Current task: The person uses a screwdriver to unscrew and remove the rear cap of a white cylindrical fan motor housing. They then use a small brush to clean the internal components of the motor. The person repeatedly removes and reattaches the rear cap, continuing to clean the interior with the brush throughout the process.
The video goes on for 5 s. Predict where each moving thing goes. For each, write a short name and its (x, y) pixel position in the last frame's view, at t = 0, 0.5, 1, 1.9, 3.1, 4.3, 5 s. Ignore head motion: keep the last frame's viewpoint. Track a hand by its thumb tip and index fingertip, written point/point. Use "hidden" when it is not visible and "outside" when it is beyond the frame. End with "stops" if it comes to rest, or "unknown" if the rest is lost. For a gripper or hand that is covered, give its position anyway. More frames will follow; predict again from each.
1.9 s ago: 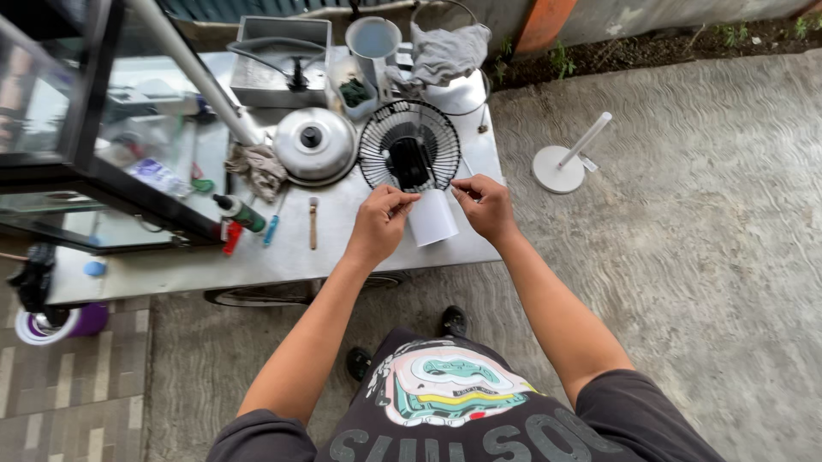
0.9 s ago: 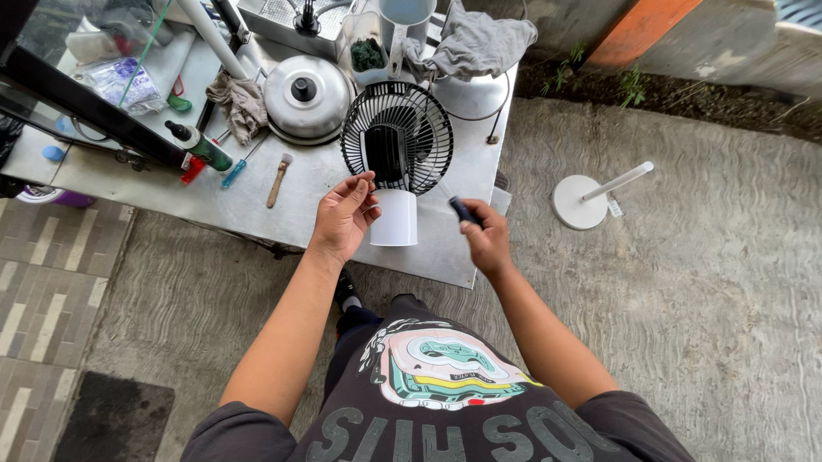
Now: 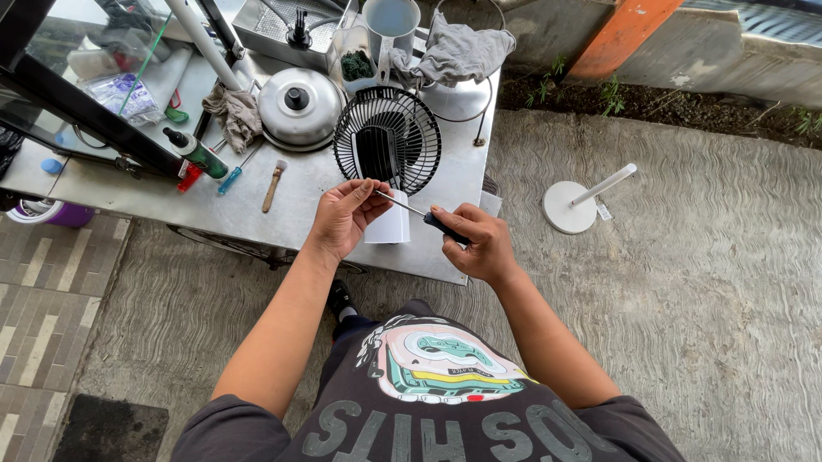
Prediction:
screwdriver with dark handle: (428, 218) (440, 215) (421, 214) (456, 181) (456, 225) (406, 194) (401, 190)
small metal screw: (376, 190) (399, 171) (403, 167) (460, 122) (417, 180) hidden hidden
left hand: (368, 182)/(377, 184) (374, 181)/(372, 170) (387, 217)/(370, 214) (407, 221)/(387, 151) (418, 216)/(412, 152) (408, 209)/(409, 148) (405, 209)/(410, 147)
right hand: (450, 238)/(433, 208) (443, 236)/(441, 216) (418, 228)/(418, 225) (449, 196)/(445, 191) (460, 242)/(464, 218) (410, 209)/(424, 202) (416, 212)/(422, 203)

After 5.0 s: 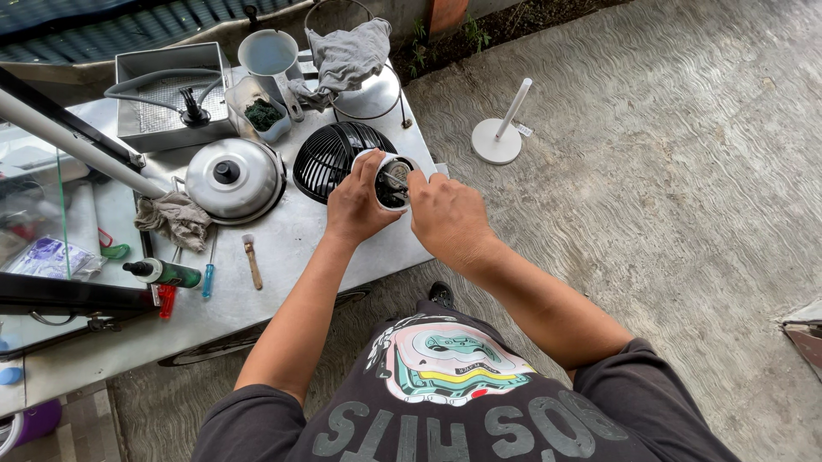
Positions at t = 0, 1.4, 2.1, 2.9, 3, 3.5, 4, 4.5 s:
screwdriver with dark handle: (403, 187) (410, 186) (424, 200) (427, 210) (428, 209) (414, 204) (437, 204) (439, 213)
left hand: (402, 210)/(379, 153) (402, 213)/(386, 158) (400, 218)/(390, 167) (396, 222)/(395, 171) (396, 223)/(395, 172) (397, 225)/(394, 173) (379, 203)/(366, 187) (383, 174)/(397, 184)
right hand: (424, 200)/(424, 189) (421, 194)/(422, 173) (437, 204)/(437, 205) (430, 224)/(428, 214) (429, 228)/(429, 212) (432, 228)/(422, 204) (437, 215)/(438, 196) (450, 230)/(439, 208)

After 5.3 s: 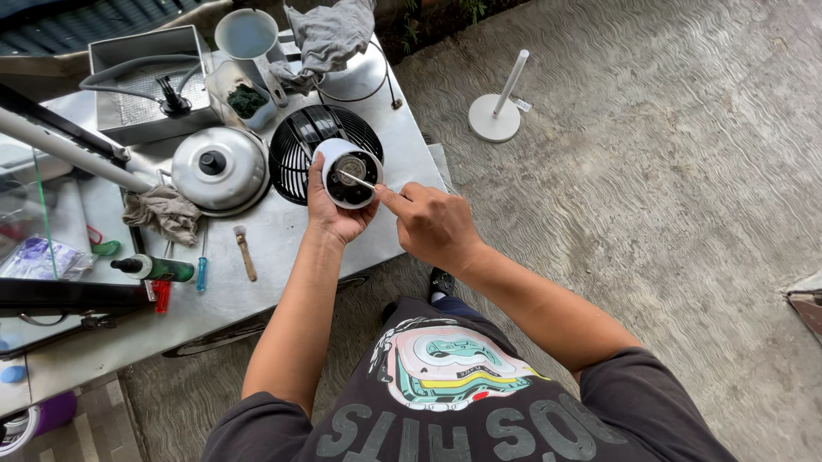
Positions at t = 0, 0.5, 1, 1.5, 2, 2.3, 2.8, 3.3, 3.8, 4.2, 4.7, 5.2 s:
fan head with black grille and white cylindrical housing: (334, 159) (337, 163) (336, 166) (336, 167) (337, 168) (341, 173) (341, 174) (338, 172) (334, 158) stops
screwdriver with dark handle: (372, 187) (371, 195) (368, 200) (368, 204) (380, 207) (397, 217) (411, 228) (406, 221) (394, 216) (402, 223) (396, 217) (400, 225)
left hand: (315, 156)/(360, 166) (328, 160)/(367, 169) (330, 161)/(368, 169) (329, 164)/(368, 172) (332, 171)/(376, 177) (355, 181)/(384, 182) (366, 191)/(386, 194) (360, 192)/(395, 193) (365, 183)/(385, 186) (362, 183)/(388, 184) (370, 186)/(391, 188) (360, 184)/(385, 186)
right hand: (407, 210)/(378, 189) (396, 226)/(373, 193) (393, 238)/(372, 199) (393, 240)/(371, 202) (401, 236)/(382, 207) (412, 239)/(394, 214) (412, 242)/(402, 223) (426, 248)/(420, 232) (412, 243)/(401, 216) stops

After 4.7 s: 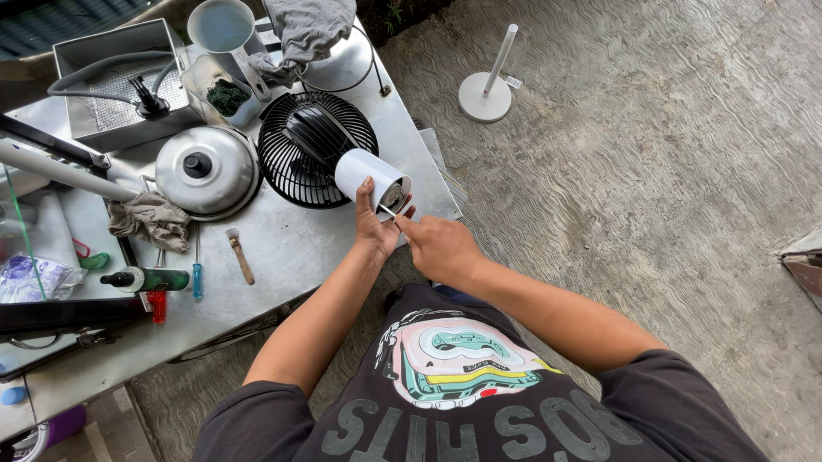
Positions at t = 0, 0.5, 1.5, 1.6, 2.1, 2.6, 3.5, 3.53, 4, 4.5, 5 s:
fan head with black grille and white cylindrical housing: (334, 157) (330, 158) (329, 155) (330, 154) (337, 152) (355, 152) (368, 158) stops
screwdriver with dark handle: (397, 217) (402, 225) (401, 229) (402, 229) (441, 209) (451, 166) hidden hidden hidden hidden hidden
left hand: (368, 184)/(389, 183) (358, 184)/(383, 181) (355, 183)/(376, 179) (355, 183)/(376, 179) (357, 179)/(389, 180) (377, 187)/(395, 188) (402, 203)/(386, 219) (402, 203)/(384, 219) (377, 221)/(369, 230) (299, 308)/(296, 308) (186, 414)/(186, 413)
right hand: (410, 239)/(396, 217) (411, 242)/(401, 221) (394, 225)/(384, 210) (396, 223)/(385, 212) (439, 212)/(421, 196) (451, 170)/(445, 166) (417, 165)/(418, 152) (418, 164)/(418, 152) (407, 157)/(405, 155) (322, 238)/(319, 234) (218, 336)/(215, 332)

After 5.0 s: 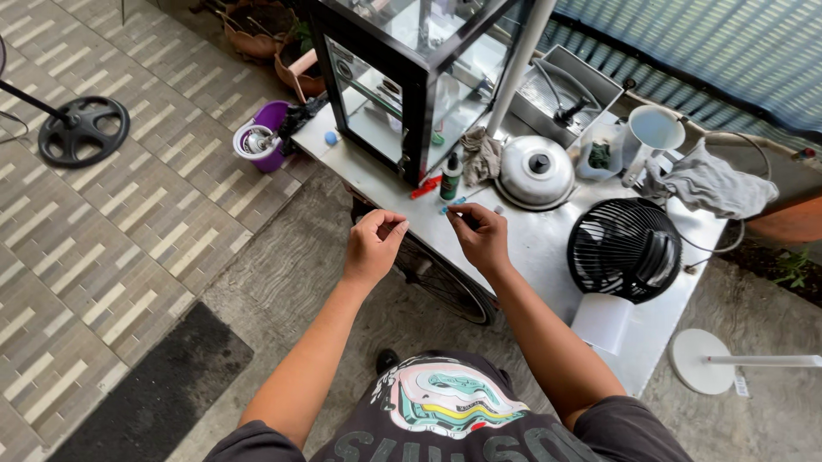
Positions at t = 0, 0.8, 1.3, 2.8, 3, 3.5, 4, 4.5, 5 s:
fan head with black grille and white cylindrical housing: (620, 267) (620, 267) (620, 267) (620, 267) (620, 267) (620, 267) (620, 267) (620, 267) (678, 211)
small metal screw: hidden hidden hidden (507, 93) (539, 154) (606, 246) (663, 259) (703, 268) (687, 275)
left hand: (406, 222)/(402, 221) (417, 60)/(415, 58) outside (489, 93)/(502, 65) (521, 146)/(536, 136) (595, 240)/(607, 234) (661, 252)/(670, 247) (711, 217)/(714, 213) (728, 216)/(727, 213)
right hand: (450, 213)/(450, 210) (484, 45)/(483, 36) outside (515, 110)/(514, 112) (545, 165)/(539, 169) (606, 259)/(602, 256) (655, 270)/(648, 266) (705, 273)/(697, 271) (692, 278)/(684, 275)

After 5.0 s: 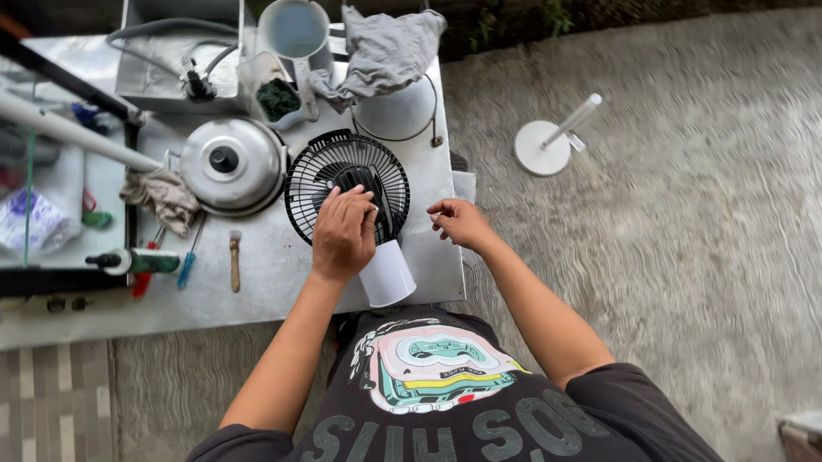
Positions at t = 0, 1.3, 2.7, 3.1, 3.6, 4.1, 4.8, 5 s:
fan head with black grille and white cylindrical housing: (357, 199) (314, 235) (314, 235) (314, 235) (314, 228) (312, 226) (321, 231) (327, 227)
screwdriver with dark handle: hidden (404, 220) (392, 241) (377, 245) (370, 246) (384, 203) (415, 211) (427, 235)
small metal screw: (429, 214) (330, 233) (331, 236) (327, 235) (337, 209) (363, 140) (367, 165) (368, 195)
left hand: (372, 209)/(369, 209) (329, 236)/(329, 233) (318, 253)/(304, 222) (303, 265)/(291, 272) (328, 267)/(324, 286) (372, 277)/(301, 226) (360, 251)/(325, 212) (366, 247)/(329, 208)
right hand: (433, 217)/(429, 213) (435, 232)/(410, 217) (422, 253)/(399, 236) (390, 257)/(382, 249) (378, 260)/(370, 259) (386, 220)/(375, 215) (422, 230)/(415, 215) (437, 256)/(432, 226)

